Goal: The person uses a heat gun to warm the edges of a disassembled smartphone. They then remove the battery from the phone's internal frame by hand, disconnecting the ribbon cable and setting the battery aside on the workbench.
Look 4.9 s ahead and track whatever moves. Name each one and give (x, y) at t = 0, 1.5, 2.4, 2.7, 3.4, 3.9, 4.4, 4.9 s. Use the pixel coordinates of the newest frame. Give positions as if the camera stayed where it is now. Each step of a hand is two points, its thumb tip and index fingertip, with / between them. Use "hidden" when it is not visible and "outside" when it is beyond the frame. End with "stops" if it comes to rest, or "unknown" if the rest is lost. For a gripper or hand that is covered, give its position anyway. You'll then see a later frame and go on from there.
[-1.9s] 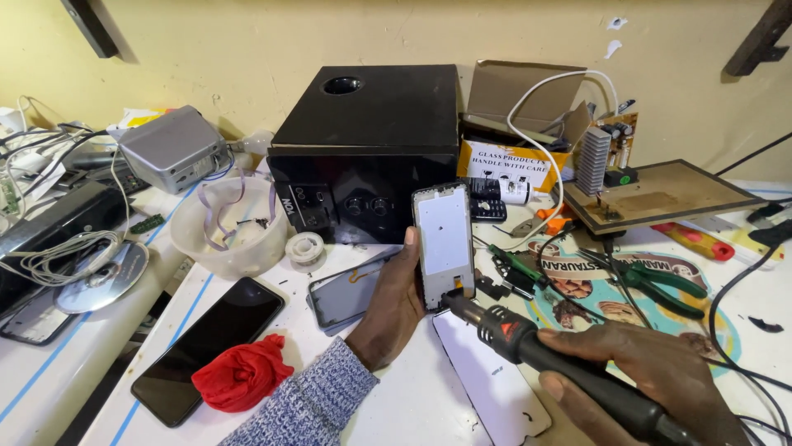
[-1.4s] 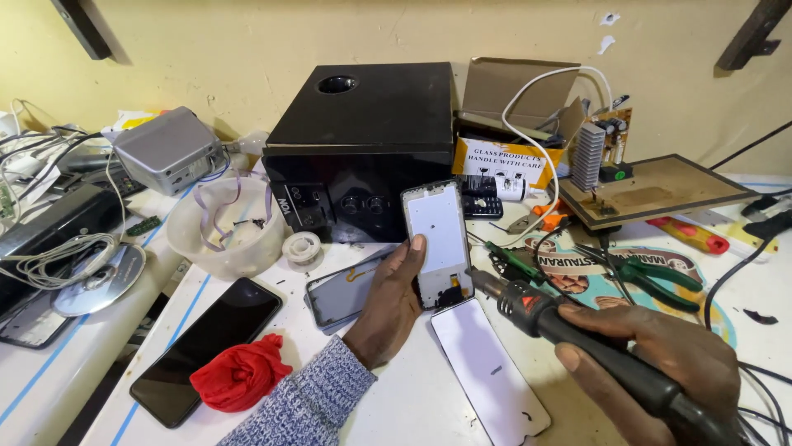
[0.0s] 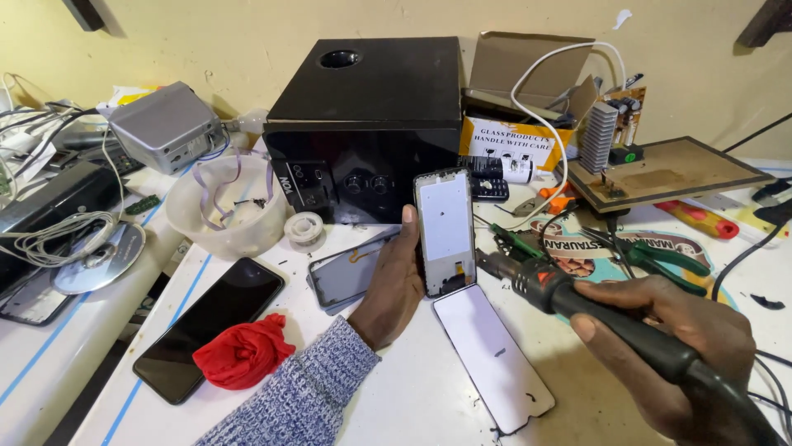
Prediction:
black heat gun: (592, 312) (593, 310) (599, 338) (587, 325) (603, 314) (574, 318) (553, 318) (557, 311)
left hand: (407, 216)/(447, 196) (411, 217)/(447, 205) (413, 217)/(447, 203) (411, 216)/(449, 206) (413, 214)/(453, 204) (415, 213)/(458, 211) stops
right hand: (584, 320)/(589, 287) (582, 327)/(584, 292) (587, 336)/(583, 305) (579, 336)/(574, 297) (596, 331)/(597, 302) (568, 338)/(565, 291) (557, 338)/(557, 287) (551, 339)/(562, 279)

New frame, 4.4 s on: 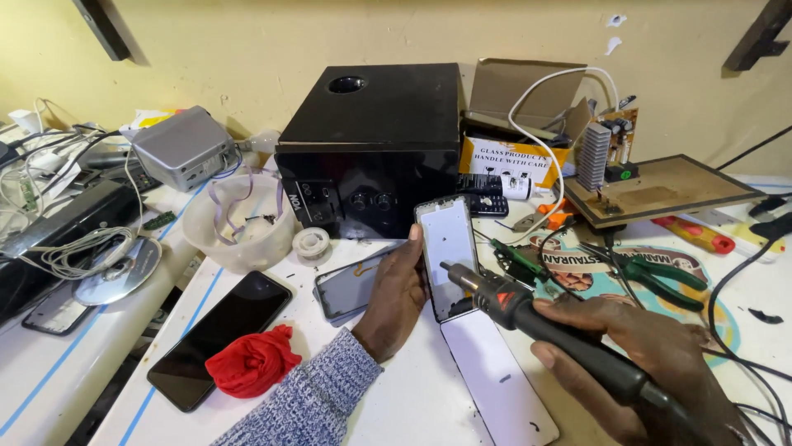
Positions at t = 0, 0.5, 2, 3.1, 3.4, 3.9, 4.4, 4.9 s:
black heat gun: (547, 328) (551, 322) (594, 320) (587, 350) (576, 322) (566, 351) (565, 333) (593, 328)
left hand: (416, 230)/(457, 225) (416, 229)/(458, 224) (411, 229)/(449, 220) (400, 229)/(445, 223) (409, 232)/(445, 226) stops
right hand: (550, 348)/(550, 299) (545, 349)/(555, 291) (584, 335)/(589, 300) (580, 353)/(569, 329) (569, 344)/(566, 303) (563, 364)/(553, 335) (562, 350)/(559, 307) (581, 335)/(584, 304)

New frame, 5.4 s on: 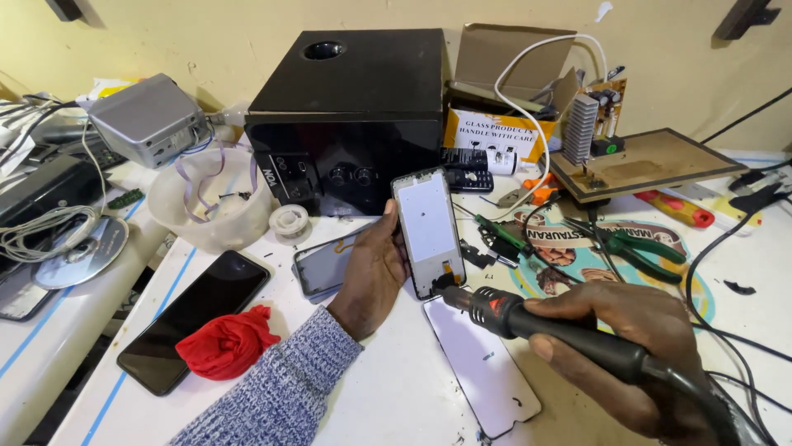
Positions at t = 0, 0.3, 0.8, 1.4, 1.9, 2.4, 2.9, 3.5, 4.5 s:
black heat gun: (547, 328) (537, 319) (541, 317) (559, 322) (564, 312) (557, 295) (541, 316) outside outside
disassembled smartphone frame: (428, 233) (428, 232) (429, 231) (429, 231) (427, 232) (427, 232) (430, 230) (413, 240) (402, 242)
left hand: (388, 203)/(427, 195) (390, 202)/(428, 195) (391, 204)/(427, 196) (397, 203)/(429, 194) (397, 204)/(427, 196) (398, 204)/(430, 199) (406, 209)/(434, 205) (414, 248)/(408, 222) (369, 210)/(391, 222)
right hand: (543, 340)/(537, 309) (537, 336)/(530, 301) (533, 331)/(528, 293) (549, 329)/(544, 305) (554, 321)/(556, 297) (542, 314)/(544, 277) (539, 328)/(539, 289) outside outside

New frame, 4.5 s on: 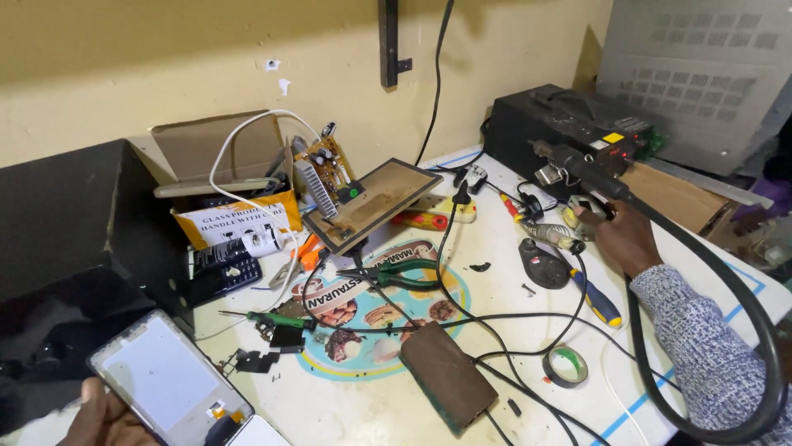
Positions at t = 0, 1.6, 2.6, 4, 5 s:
disassembled smartphone frame: (171, 384) (197, 328) (168, 410) (187, 419) (184, 441)
silver phone battery with yellow edges: hidden hidden (180, 409) (193, 432) outside
left hand: (92, 380)/(150, 366) (126, 322)/(178, 290) (99, 400)/(196, 358) (120, 413)/(235, 364) (115, 410)/(246, 400)

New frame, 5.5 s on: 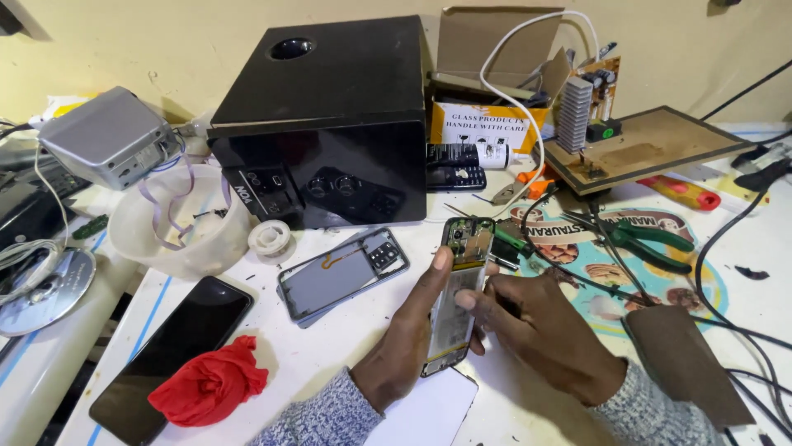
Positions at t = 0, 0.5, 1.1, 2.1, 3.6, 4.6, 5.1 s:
disassembled smartphone frame: (455, 295) (448, 304) (447, 308) (450, 311) (436, 279) (435, 291) (449, 283)
silver phone battery with yellow edges: (453, 310) (449, 319) (450, 317) (456, 326) (449, 308) (458, 310) (498, 305)
left hand: (438, 251)/(503, 274) (425, 236)/(486, 292) (424, 243)/(491, 304) (419, 252)/(490, 309) (405, 221)/(484, 254) (412, 225)/(477, 251) (460, 256)/(450, 235)
right hand: (467, 294)/(497, 344) (468, 308)/(493, 353) (468, 316)/(477, 357) (475, 318)/(488, 358) (475, 309)/(478, 282) (463, 309)/(453, 286) (475, 305)/(485, 277)

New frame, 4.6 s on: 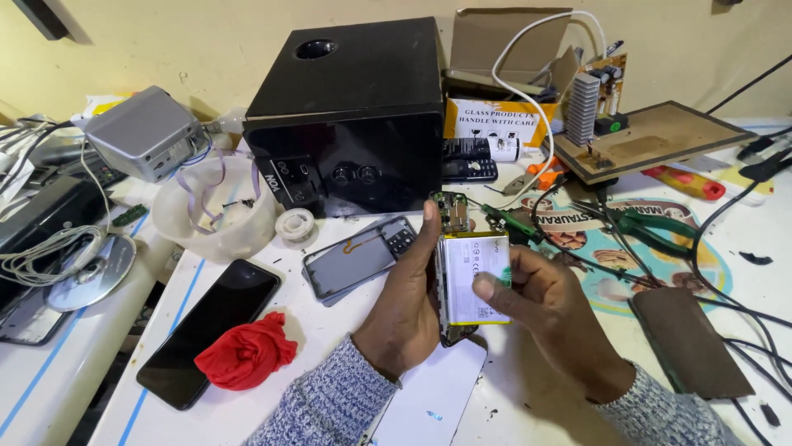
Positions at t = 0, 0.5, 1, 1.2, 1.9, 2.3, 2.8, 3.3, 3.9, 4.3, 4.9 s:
disassembled smartphone frame: (453, 266) (466, 259) (469, 241) (491, 257) (463, 246) (440, 236) (444, 240) (439, 227) (437, 227) (448, 238) (434, 227)
silver phone battery with yellow edges: (476, 279) (513, 273) (523, 261) (567, 245) (585, 249) (583, 267) stops
left hand: (432, 205)/(491, 231) (477, 232)/(466, 216) (499, 282)/(467, 208) (514, 299)/(482, 219) (460, 286)/(453, 191) (415, 268)/(429, 182) (440, 270)/(437, 193) (425, 249)/(401, 195) (438, 228)/(428, 195) (456, 227)/(448, 211) (431, 220)/(422, 204)
right hand: (479, 284)/(469, 265) (490, 280)/(499, 256) (506, 267)/(521, 265) (548, 237)/(555, 231) (578, 227)/(605, 211) (483, 294)/(491, 246) (491, 285)/(490, 279) (503, 276)/(512, 230) (484, 274)/(492, 243) (495, 252)/(493, 246) (497, 275)/(492, 256)

